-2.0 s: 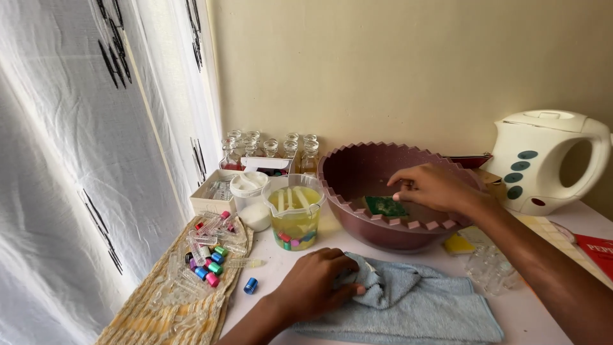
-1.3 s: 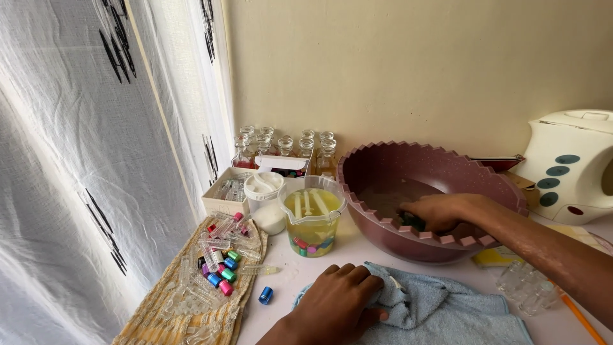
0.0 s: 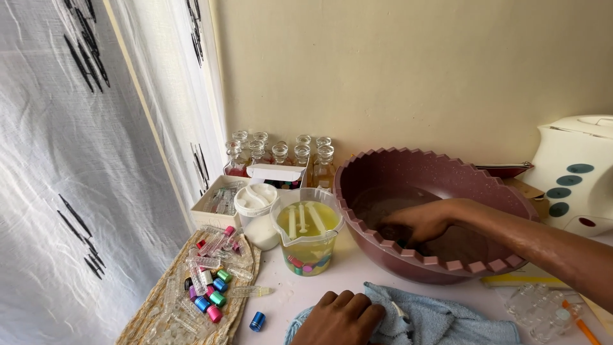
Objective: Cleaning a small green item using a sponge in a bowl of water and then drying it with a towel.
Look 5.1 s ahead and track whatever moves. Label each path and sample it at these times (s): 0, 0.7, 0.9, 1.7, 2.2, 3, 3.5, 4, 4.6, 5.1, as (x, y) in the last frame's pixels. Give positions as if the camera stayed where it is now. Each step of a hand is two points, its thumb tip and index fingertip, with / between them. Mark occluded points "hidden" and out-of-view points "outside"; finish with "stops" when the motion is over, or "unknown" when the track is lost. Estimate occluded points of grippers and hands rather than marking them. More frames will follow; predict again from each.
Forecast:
yellow and green sponge: (436, 251) (436, 251) (436, 251) (436, 251) (436, 251) (436, 251) (436, 251) (433, 239) (426, 193) (423, 191)
small clear plastic bottle insert: hidden hidden hidden hidden hidden (412, 214) (422, 222) (419, 224) hidden hidden
left hand: (381, 330)/(379, 312) (382, 326)/(377, 310) (380, 322)/(376, 310) (379, 321)/(377, 310) (381, 324)/(378, 309) (407, 251)/(402, 243) (416, 220)/(408, 232) (417, 224)/(409, 236) (403, 174)/(410, 191) (402, 176)/(403, 186)
right hand: (404, 251)/(379, 224) (383, 241)/(368, 217) (391, 240)/(363, 226) (377, 230)/(383, 241) (381, 233)/(384, 249) (411, 222)/(411, 213) (428, 243)/(416, 206) (437, 236)/(421, 209) (415, 189)/(409, 177) (417, 182)/(410, 182)

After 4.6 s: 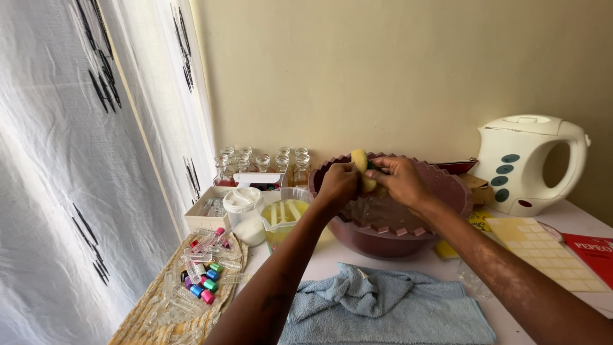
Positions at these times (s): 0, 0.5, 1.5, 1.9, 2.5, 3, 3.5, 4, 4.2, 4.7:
yellow and green sponge: (364, 170) (364, 170) (363, 169) (364, 167) (383, 187) (383, 203) (370, 173) (374, 172) (373, 170) (383, 195)
small clear plastic bottle insert: hidden hidden hidden hidden hidden (347, 164) (365, 175) (365, 170) (363, 169) (360, 166)
left hand: (358, 166)/(365, 180) (358, 168)/(362, 178) (364, 170)/(371, 179) (361, 173)/(365, 180) (365, 169)/(366, 171) (354, 167)/(355, 167) (362, 166)/(363, 168) stops
right hand: (364, 174)/(360, 166) (367, 170)/(362, 171) (362, 174)/(363, 175) (360, 178)/(365, 172) (393, 196)/(381, 187) (384, 196)/(376, 187) (370, 173)/(366, 171) (371, 172)/(366, 166) (363, 175)/(364, 166) (393, 206)/(392, 197)

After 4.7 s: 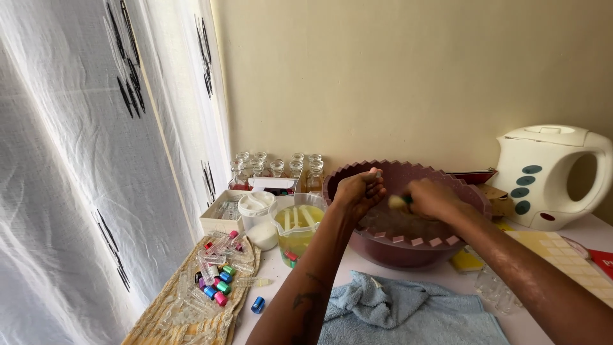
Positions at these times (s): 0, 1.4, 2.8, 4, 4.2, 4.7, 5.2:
yellow and green sponge: (400, 201) (384, 177) (395, 172) (385, 173) (385, 177) (390, 173) (405, 203)
left hand: (376, 170)/(380, 172) (379, 173)/(385, 179) (379, 174)/(382, 176) (387, 179)/(386, 186) (383, 180)/(387, 182) (388, 173)/(389, 181) (378, 169)/(381, 176)
right hand: (411, 212)/(410, 204) (389, 172)/(385, 175) (384, 167)/(386, 171) (391, 165)/(390, 179) (380, 172)/(377, 178) (386, 167)/(383, 174) (404, 203)/(399, 198)

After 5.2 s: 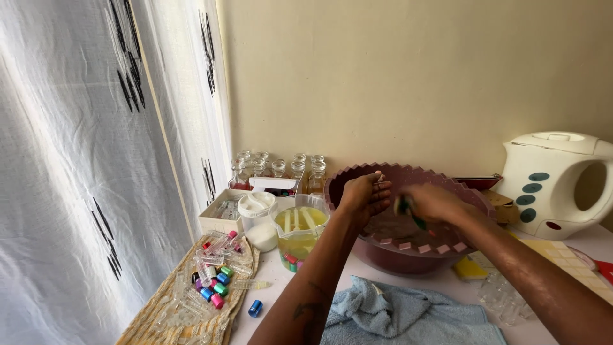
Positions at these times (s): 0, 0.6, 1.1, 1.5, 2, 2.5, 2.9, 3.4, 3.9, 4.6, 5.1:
yellow and green sponge: (406, 207) (408, 190) (393, 183) (393, 185) (394, 188) (409, 237) (409, 226) (407, 183) (397, 176) (412, 187) (420, 201)
left hand: (380, 172)/(382, 179) (384, 172)/(387, 179) (378, 166)/(387, 183) (382, 176)/(386, 187) (385, 169)/(387, 181) (383, 174)/(387, 178) (385, 175)/(390, 179) (387, 175)/(387, 179) (392, 181)/(397, 171) (401, 185)/(402, 179) (404, 196)/(405, 191)
right hand: (405, 207)/(400, 202) (396, 196)/(396, 174) (386, 184)/(373, 165) (391, 182)/(382, 175) (393, 183)/(377, 166) (423, 250)/(410, 234) (410, 218)/(396, 207) (404, 175)/(397, 156) (400, 175)/(393, 165) (412, 173)/(402, 184) (408, 192)/(404, 198)

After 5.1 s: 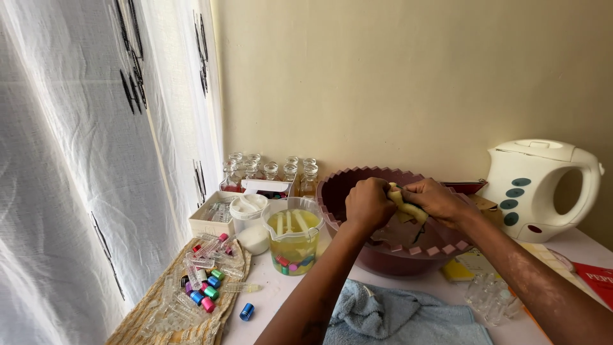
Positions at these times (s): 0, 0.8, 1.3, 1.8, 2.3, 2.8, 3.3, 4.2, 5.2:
yellow and green sponge: (406, 204) (415, 243) (406, 172) (392, 185) (383, 178) (387, 189) (412, 232) (409, 194) (398, 206)
small clear plastic bottle insert: hidden (387, 205) (387, 185) (377, 181) (376, 182) (375, 183) (375, 184) (398, 202) (384, 188)
left hand: (390, 199)/(391, 195) (380, 206)/(382, 204) (387, 182)/(382, 188) (382, 180)/(384, 187) (376, 176)/(377, 187) (380, 177)/(383, 191) (377, 183)/(373, 181) (401, 202)/(400, 197) (383, 185)/(385, 180)
right hand: (394, 195)/(390, 201) (425, 262)/(422, 260) (406, 176)/(408, 158) (384, 182)/(380, 179) (379, 181)/(383, 169) (384, 187)/(383, 184) (414, 238)/(409, 222) (404, 169)/(406, 175) (398, 193)/(396, 181)

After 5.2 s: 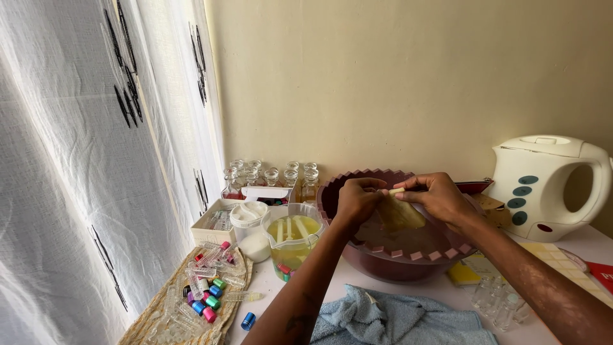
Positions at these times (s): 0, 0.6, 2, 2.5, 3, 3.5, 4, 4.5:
yellow and green sponge: (398, 211) (400, 216) (407, 233) (407, 213) (406, 213) (402, 212) stops
left hand: (383, 189)/(385, 184) (394, 196)/(392, 198) (379, 190)/(379, 192) (383, 195)/(385, 194) (386, 193)/(387, 197) (382, 185)/(385, 195) (382, 179)/(383, 193) (385, 180)/(386, 194)
right hand: (397, 197)/(395, 185) (390, 188)/(391, 188) (385, 218)/(383, 214) (391, 194)/(389, 190) (389, 199)/(387, 191) (389, 201)/(388, 196) (390, 193)/(384, 188) (392, 192)/(389, 187)

